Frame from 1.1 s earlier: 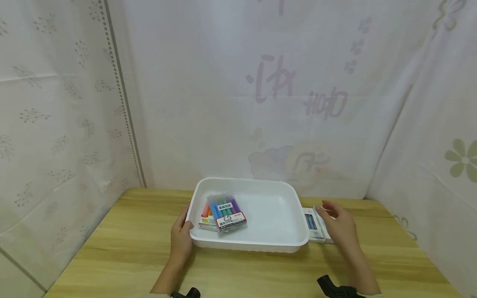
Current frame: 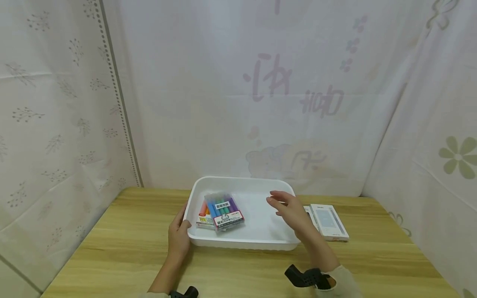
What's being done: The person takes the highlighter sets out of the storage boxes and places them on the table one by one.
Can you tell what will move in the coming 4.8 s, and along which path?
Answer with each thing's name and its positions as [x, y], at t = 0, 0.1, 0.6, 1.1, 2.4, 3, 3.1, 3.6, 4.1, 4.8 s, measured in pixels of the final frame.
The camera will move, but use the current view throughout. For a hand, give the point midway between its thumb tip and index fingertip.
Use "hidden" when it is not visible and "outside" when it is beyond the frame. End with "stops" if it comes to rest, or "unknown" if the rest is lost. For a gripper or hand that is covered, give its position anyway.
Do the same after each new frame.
blue and purple highlighter pack: [224, 211] [224, 211] [224, 211] [224, 211] [225, 211] [224, 211] [224, 211] [227, 211] [235, 209] [248, 203]
right hand: [277, 197] [273, 195] [252, 194] [242, 192] [238, 198] [237, 203] [237, 203] [241, 203] [247, 199] [262, 192]

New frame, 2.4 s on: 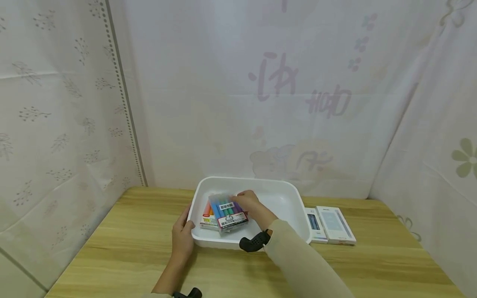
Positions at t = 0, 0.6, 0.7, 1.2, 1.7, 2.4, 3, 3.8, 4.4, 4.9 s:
blue and purple highlighter pack: [229, 212] [228, 212] [228, 212] [230, 212] [239, 210] [252, 204] [273, 201] [319, 204] [337, 208] [349, 211]
right hand: [242, 199] [241, 204] [241, 204] [245, 204] [251, 201] [266, 193] [289, 188] [340, 194] [360, 199] [370, 205]

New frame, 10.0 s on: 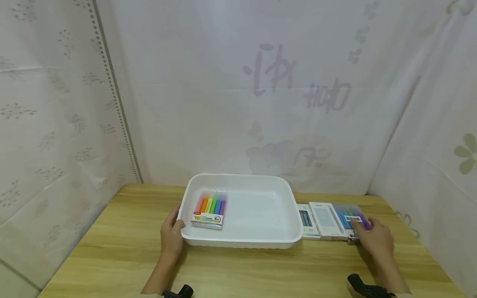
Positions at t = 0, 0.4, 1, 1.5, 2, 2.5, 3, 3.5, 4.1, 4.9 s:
right hand: [373, 220] [361, 206] [316, 191] [276, 191] [256, 190] [245, 195] [235, 197] [230, 196] [228, 197] [226, 200]

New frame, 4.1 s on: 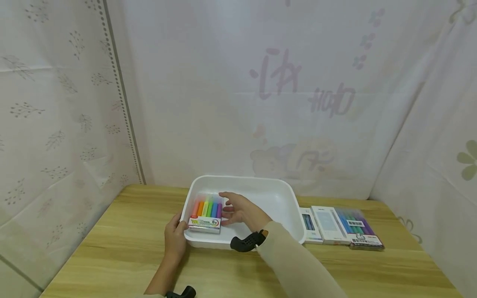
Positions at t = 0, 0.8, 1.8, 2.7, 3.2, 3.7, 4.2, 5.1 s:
rainbow highlighter pack: [206, 214] [206, 214] [206, 213] [217, 211] [230, 211] [250, 210] [279, 208] [322, 203]
right hand: [231, 200] [228, 204] [224, 207] [234, 204] [250, 205] [271, 204] [302, 203] [349, 201]

